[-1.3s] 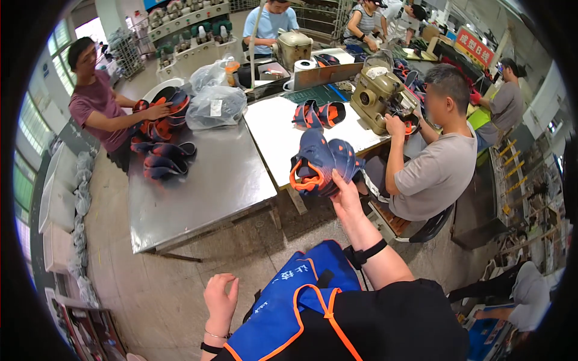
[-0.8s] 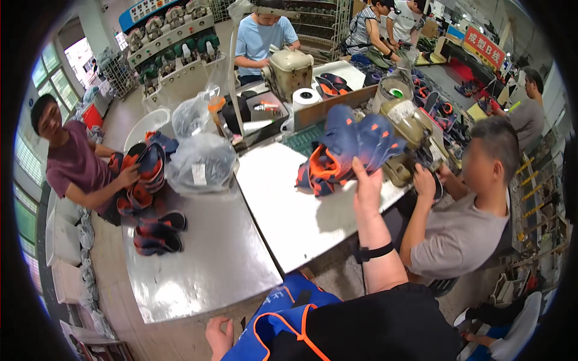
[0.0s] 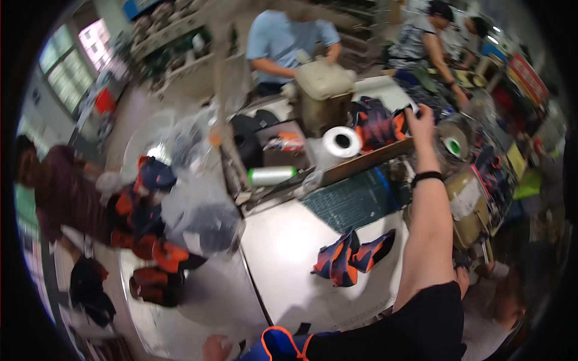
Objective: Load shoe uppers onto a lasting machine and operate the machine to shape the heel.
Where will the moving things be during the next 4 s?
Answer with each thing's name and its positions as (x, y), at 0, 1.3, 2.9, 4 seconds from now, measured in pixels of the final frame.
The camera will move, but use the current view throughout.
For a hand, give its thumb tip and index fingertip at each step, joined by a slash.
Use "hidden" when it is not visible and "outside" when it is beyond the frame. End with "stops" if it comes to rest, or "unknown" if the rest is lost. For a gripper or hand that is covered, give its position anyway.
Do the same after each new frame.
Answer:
nested stack of navy and orange shoe uppers: (157, 286) (156, 308) (164, 308) (149, 280)
left hand: (230, 341)/(225, 335) (152, 300)/(144, 294) (159, 321)/(156, 311) (143, 272)/(148, 269)
right hand: (415, 109)/(427, 106) (131, 274)/(136, 270) (187, 320)/(187, 309) (179, 284)/(179, 263)

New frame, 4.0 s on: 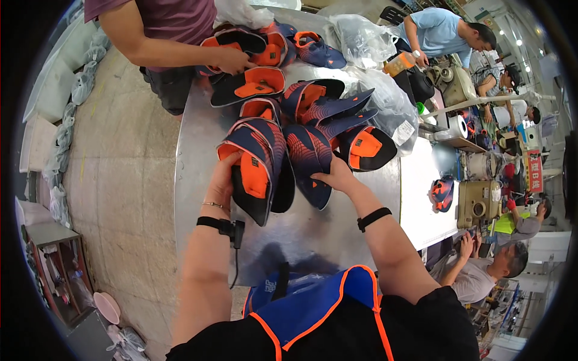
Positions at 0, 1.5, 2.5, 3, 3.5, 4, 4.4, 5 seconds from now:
nested stack of navy and orange shoe uppers: (256, 164) (261, 270) (237, 264) (236, 259) (219, 239) (214, 217) (213, 215) (191, 263)
left hand: (239, 150)/(243, 146) (236, 271)/(216, 250) (235, 255)/(226, 234) (223, 275)/(201, 241) (207, 256)/(200, 241) (198, 244)/(198, 238) (196, 242)/(197, 233) (200, 281)/(187, 241)
right hand: (313, 177)/(320, 149) (323, 203)/(311, 196) (241, 303)/(242, 279) (229, 300)/(221, 272) (256, 215)/(257, 211) (240, 176)/(259, 162) (242, 180)/(242, 172) (231, 264)/(242, 230)

